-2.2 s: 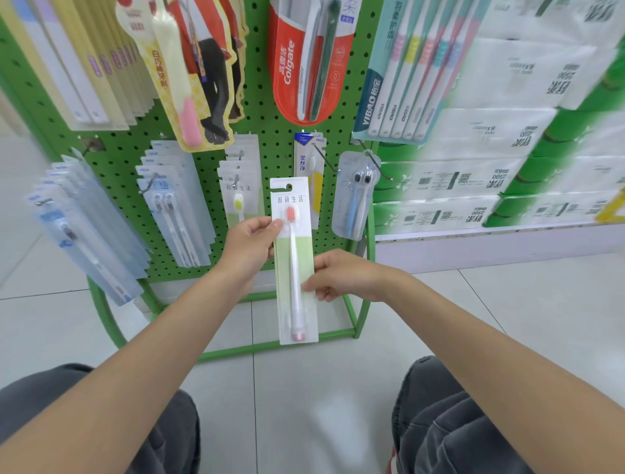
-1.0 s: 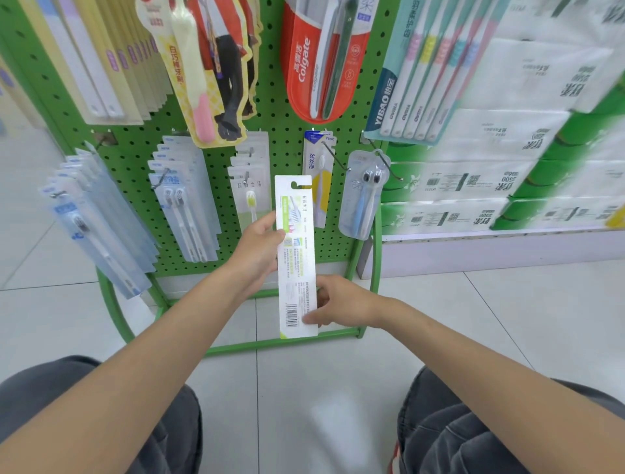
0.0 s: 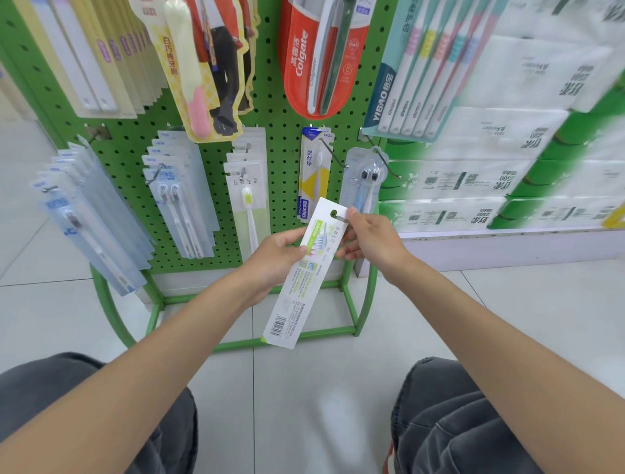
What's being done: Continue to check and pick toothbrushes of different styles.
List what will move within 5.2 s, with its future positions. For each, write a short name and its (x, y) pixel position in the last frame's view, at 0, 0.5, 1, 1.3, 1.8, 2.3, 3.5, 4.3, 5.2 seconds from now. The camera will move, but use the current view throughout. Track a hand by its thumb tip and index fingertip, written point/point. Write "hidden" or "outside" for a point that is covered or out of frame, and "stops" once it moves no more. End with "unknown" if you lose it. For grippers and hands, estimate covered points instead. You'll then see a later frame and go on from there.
pink toothbrush in white-green pack: (305, 274) (305, 260) (308, 211) (290, 189) (269, 199) hidden hidden hidden hidden
pink toothbrush in white-green pack: hidden hidden hidden hidden hidden hidden (296, 238) (309, 261) (297, 246)
left hand: (308, 250)/(320, 229) (304, 249)/(304, 221) (271, 210)/(278, 205) (251, 181)/(248, 194) (248, 173)/(248, 196) (250, 179)/(254, 197) (283, 230)/(282, 232) (315, 237)/(310, 243) (294, 197)/(291, 214)
right hand: (350, 209)/(336, 232) (305, 215)/(314, 212) (320, 183)/(313, 193) (303, 161)/(303, 170) (270, 168)/(265, 174) (283, 154)/(274, 147) (312, 194)/(310, 199) (331, 202)/(330, 212) (288, 313)/(303, 316)

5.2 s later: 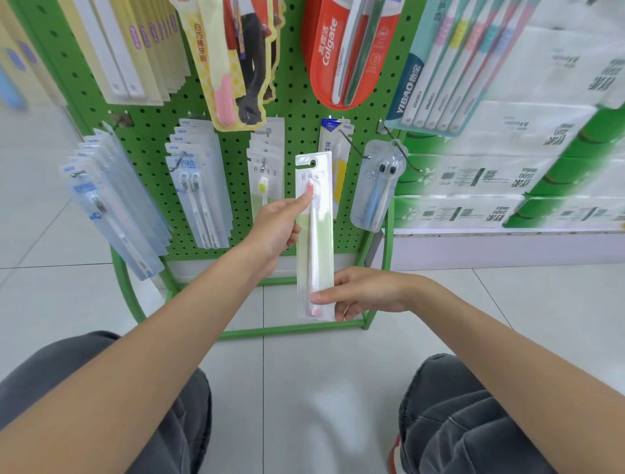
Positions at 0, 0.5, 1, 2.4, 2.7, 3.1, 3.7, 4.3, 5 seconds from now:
pink toothbrush in white-green pack: (315, 237) (316, 226) (320, 230) (336, 242) (331, 239) (324, 197) (296, 178) (285, 182) hidden
left hand: (314, 188)/(310, 205) (322, 225)/(324, 204) (313, 224)/(324, 216) (336, 240)/(342, 207) (322, 242)/(328, 217) (280, 191)/(285, 190) (275, 169)/(272, 180) stops
right hand: (306, 303)/(318, 307) (312, 284)/(318, 270) (313, 290)/(310, 266) (336, 209)/(352, 195) (335, 217)/(326, 215) (333, 174)/(323, 175) (293, 157)/(283, 157) (285, 165)/(273, 169) (286, 144)/(281, 147)

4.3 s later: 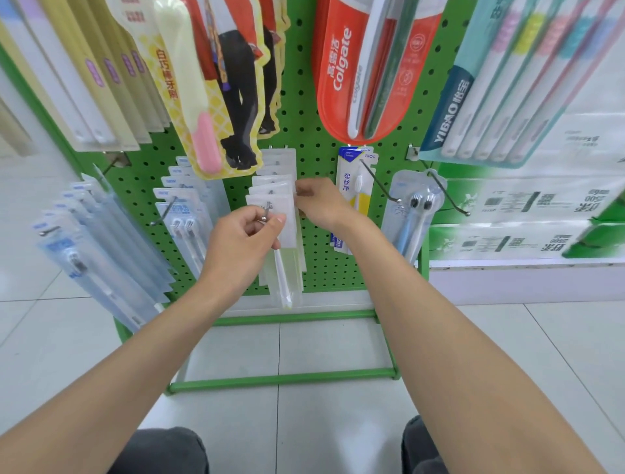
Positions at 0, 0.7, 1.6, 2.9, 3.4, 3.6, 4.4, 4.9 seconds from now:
lime toothbrush in white-green pack: hidden (287, 185) (328, 280) (326, 307) (331, 319) (334, 320) (332, 316) (337, 328)
left hand: (279, 213)/(282, 224) (280, 215)/(281, 225) (300, 243)/(299, 251) (314, 247)/(316, 265) (307, 246)/(309, 252) (308, 247)/(317, 255) (319, 276)/(336, 274) (329, 286)/(345, 282)
right hand: (296, 202)/(283, 207) (297, 177)/(292, 180) (338, 236)/(338, 245) (347, 361)/(368, 366) (320, 389)/(322, 396) (317, 396)/(316, 401) (322, 356)/(319, 349) (372, 262)/(366, 284)

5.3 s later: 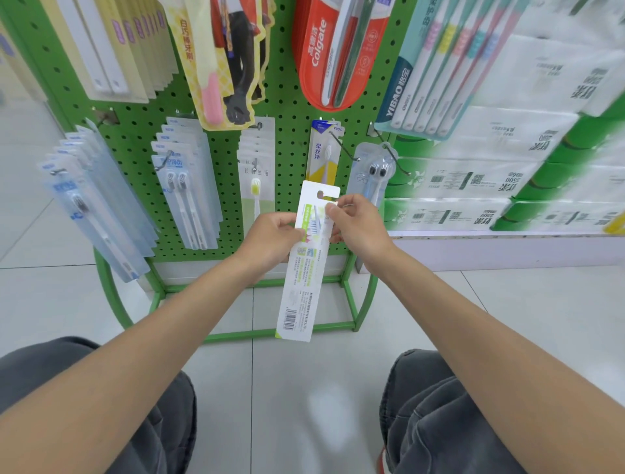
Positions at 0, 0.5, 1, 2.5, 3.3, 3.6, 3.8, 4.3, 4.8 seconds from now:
lime toothbrush in white-green pack: (308, 261) (310, 239) (309, 211) hidden hidden hidden hidden hidden hidden
blue toothbrush in white-green pack: hidden hidden hidden (265, 129) (266, 139) (281, 171) (280, 171) (295, 206) (305, 266)
left hand: (305, 230)/(320, 222) (301, 237)/(303, 214) (264, 196)/(271, 192) (266, 173)/(267, 182) (269, 174)/(271, 183) (270, 174)/(272, 184) (271, 173)/(272, 182) (280, 198)/(280, 209) (317, 248)/(310, 251)
right hand: (330, 205)/(333, 209) (316, 208)/(305, 193) (319, 176)/(312, 172) (289, 138)/(280, 130) (276, 135)/(272, 139) (284, 132)/(284, 136) (290, 136)/(288, 140) (308, 172)/(307, 176) (324, 197)/(340, 213)

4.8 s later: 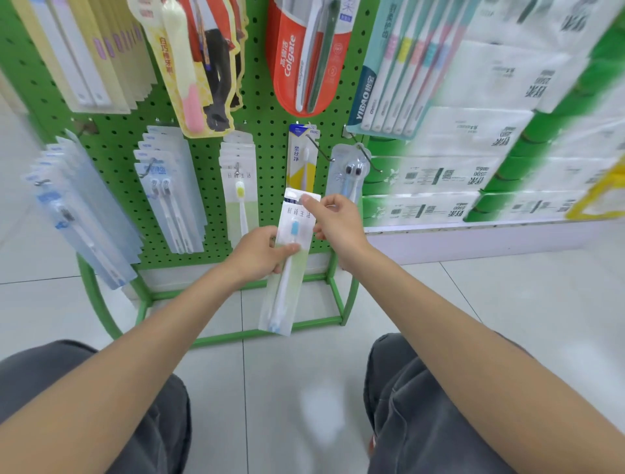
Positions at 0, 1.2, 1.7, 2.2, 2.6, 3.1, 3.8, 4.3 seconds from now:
blue toothbrush in white-green pack: (289, 262) (279, 236) (279, 234) (277, 225) (278, 226) (294, 255) (293, 251) (293, 244)
left hand: (299, 244)/(293, 248) (282, 213)/(275, 218) (305, 232)/(279, 215) (278, 221)/(282, 212) (272, 217)/(283, 212) (294, 241)/(308, 238) (299, 252)/(310, 242) (294, 244)/(280, 227)
right hand: (304, 197)/(319, 211) (288, 278)/(296, 285) (286, 278)/(295, 281) (272, 305)/(286, 236) (279, 290)/(275, 276) (324, 209)/(321, 215) (298, 209)/(305, 207) (298, 203)/(288, 203)

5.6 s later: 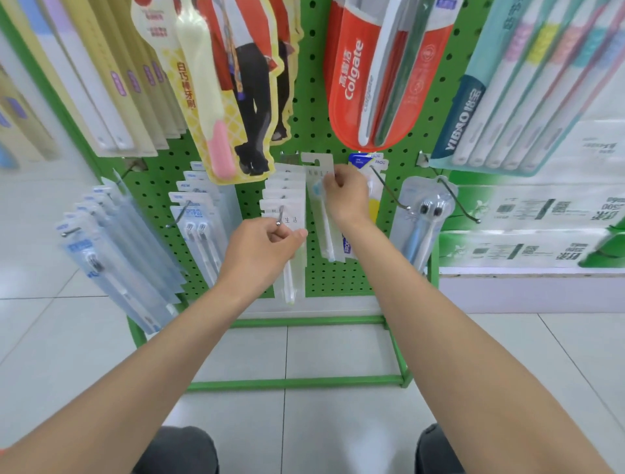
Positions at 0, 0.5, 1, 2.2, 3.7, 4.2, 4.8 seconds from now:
blue toothbrush in white-green pack: (323, 207) (304, 198) (299, 168) hidden hidden hidden hidden
Frog toothbrush in yellow, white and blue pack: (370, 195) (370, 195) (370, 195) (354, 209) (344, 324) (352, 311) (348, 321)
left hand: (303, 228)/(293, 250) (299, 229)/(291, 249) (304, 234)/(299, 252) (325, 247)/(337, 247) (331, 282)/(334, 289) (341, 270)/(345, 278) (350, 300)/(361, 297)
right hand: (333, 176)/(328, 189) (308, 181)/(296, 182) (321, 187)/(316, 168) (378, 195)/(373, 191) (347, 297)/(357, 314) (349, 405)/(365, 391) (344, 368)/(364, 336)

